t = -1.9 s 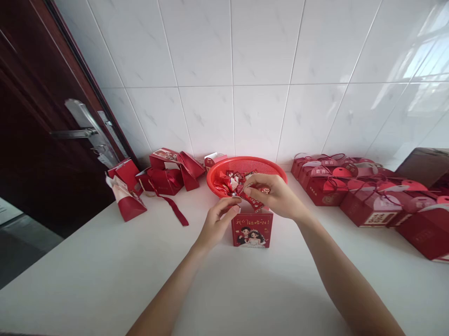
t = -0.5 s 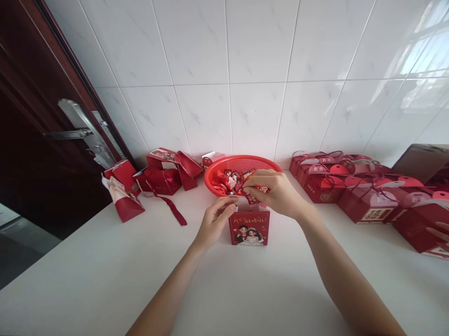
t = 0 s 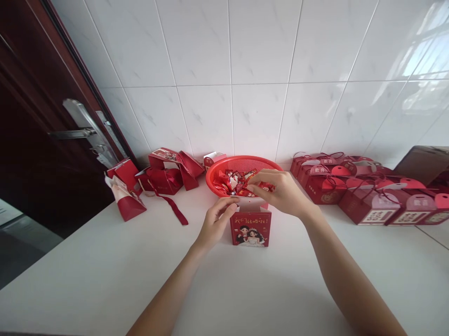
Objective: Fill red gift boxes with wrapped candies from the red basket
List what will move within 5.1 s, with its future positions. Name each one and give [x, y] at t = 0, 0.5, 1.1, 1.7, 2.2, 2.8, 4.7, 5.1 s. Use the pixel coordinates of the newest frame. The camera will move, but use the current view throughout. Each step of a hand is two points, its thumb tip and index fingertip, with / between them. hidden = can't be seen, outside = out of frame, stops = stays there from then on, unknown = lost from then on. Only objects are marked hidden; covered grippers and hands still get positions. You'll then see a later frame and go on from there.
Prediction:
red gift box with bride and groom picture: [251, 228] [251, 227] [257, 241] [258, 247] [262, 242] [408, 239] hidden hidden
left hand: [235, 204]/[241, 202] [240, 212]/[237, 194] [243, 213]/[243, 208] [247, 217]/[246, 212] [245, 214]/[245, 206] [253, 224]/[253, 222] [251, 233]/[257, 234] [167, 189]/[173, 187]
right hand: [250, 185]/[248, 191] [267, 212]/[261, 191] [270, 212]/[267, 211] [270, 211]/[266, 217] [279, 209]/[275, 214] outside [324, 209]/[323, 214] [226, 300]/[225, 302]

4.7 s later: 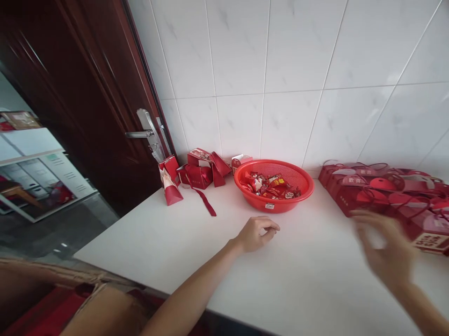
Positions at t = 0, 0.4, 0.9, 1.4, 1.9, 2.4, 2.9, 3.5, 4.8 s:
cream and red gift box with cartoon couple: [170, 189] [170, 189] [173, 184] [200, 199] [264, 227] stops
left hand: [275, 230]/[281, 233] [207, 180]/[211, 180] [175, 175]/[172, 177] [184, 175]/[180, 178] [257, 208]/[256, 208] [279, 176]/[277, 179] [289, 196]/[294, 191] [291, 168]/[293, 168] [284, 162]/[287, 163]
right hand: [357, 217]/[356, 222] [250, 283]/[248, 285] [245, 276]/[249, 278] [266, 251]/[264, 233] [273, 244]/[275, 216] [273, 246]/[271, 217] [284, 237]/[274, 216] [301, 177]/[306, 167] [295, 158]/[295, 165]

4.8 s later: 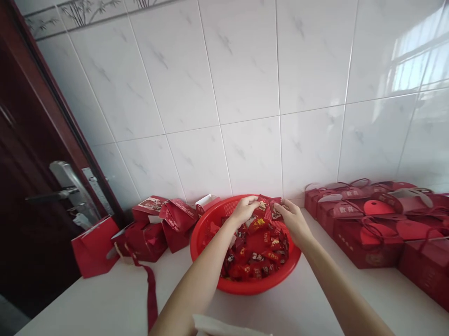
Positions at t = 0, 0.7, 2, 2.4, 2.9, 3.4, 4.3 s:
handful of red wrapped candies: [271, 208] [281, 208] [281, 207] [281, 207] [280, 208] [280, 208] [275, 208]
left hand: [262, 203]/[266, 202] [274, 250]/[278, 244] [273, 252]/[272, 248] [281, 262]/[282, 247] [275, 258]/[277, 254] [271, 240]/[271, 241] [274, 202]/[273, 204]

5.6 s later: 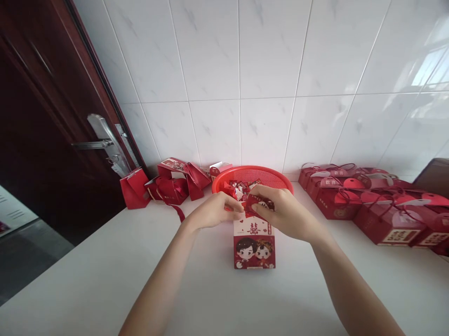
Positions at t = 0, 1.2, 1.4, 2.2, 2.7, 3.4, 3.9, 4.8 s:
cream and red gift box with cartoon couple: [254, 240] [258, 247] [258, 248] [254, 231] [259, 227] [280, 247] stops
handful of red wrapped candies: [257, 203] [259, 210] [259, 214] hidden hidden hidden hidden hidden
left hand: [243, 216]/[242, 221] [254, 228]/[257, 214] [255, 228]/[258, 214] [255, 216]/[254, 207] [255, 199]/[252, 182] [270, 224]/[274, 222] [274, 225]/[270, 232] [274, 226]/[266, 235]
right hand: [257, 205]/[256, 209] [260, 209]/[262, 216] [258, 211]/[255, 218] [265, 208]/[261, 187] [277, 209]/[269, 203] [297, 218]/[293, 229] [300, 224]/[295, 231] [301, 224]/[306, 239]

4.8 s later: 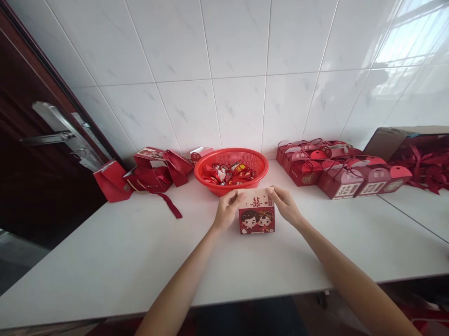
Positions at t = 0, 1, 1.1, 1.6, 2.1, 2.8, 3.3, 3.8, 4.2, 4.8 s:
cream and red gift box with cartoon couple: [256, 212] [256, 213] [257, 215] [258, 215] [257, 215] [257, 216] [260, 215] [264, 206] [324, 181] [356, 188]
left hand: [247, 194]/[242, 203] [247, 194]/[246, 203] [247, 194]/[246, 201] [248, 193]/[245, 203] [247, 193]/[245, 202] [247, 193]/[242, 204] [245, 194]/[248, 199] [246, 195]/[247, 193] [246, 200]/[245, 199] [249, 207]/[251, 208]
right hand: [268, 189]/[274, 201] [267, 189]/[276, 201] [267, 189]/[276, 201] [267, 189]/[276, 201] [266, 188]/[276, 202] [266, 188]/[276, 201] [268, 187]/[278, 200] [277, 180]/[283, 193] [355, 169]/[350, 182] unknown

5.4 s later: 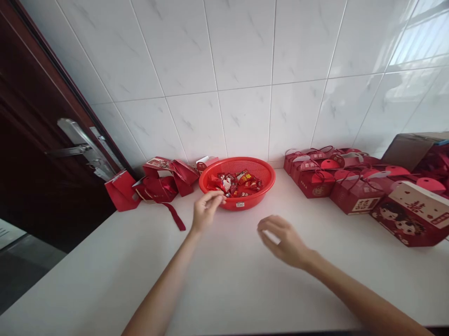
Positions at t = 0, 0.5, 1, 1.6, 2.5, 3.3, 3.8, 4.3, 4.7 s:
red floral gift box with gold characters: [183, 175] hidden hidden [224, 229] [235, 225] [231, 230] stops
small wrapped candy: hidden hidden hidden hidden hidden [250, 180] [245, 172] [245, 171] [249, 175]
right hand: [264, 230]/[260, 235] [255, 247]/[250, 252] [257, 243]/[252, 247] [247, 263]/[246, 226] [249, 250]/[250, 241] [253, 253]/[248, 246] [264, 209]/[258, 207] [244, 169]/[246, 171] [250, 179]/[249, 172]

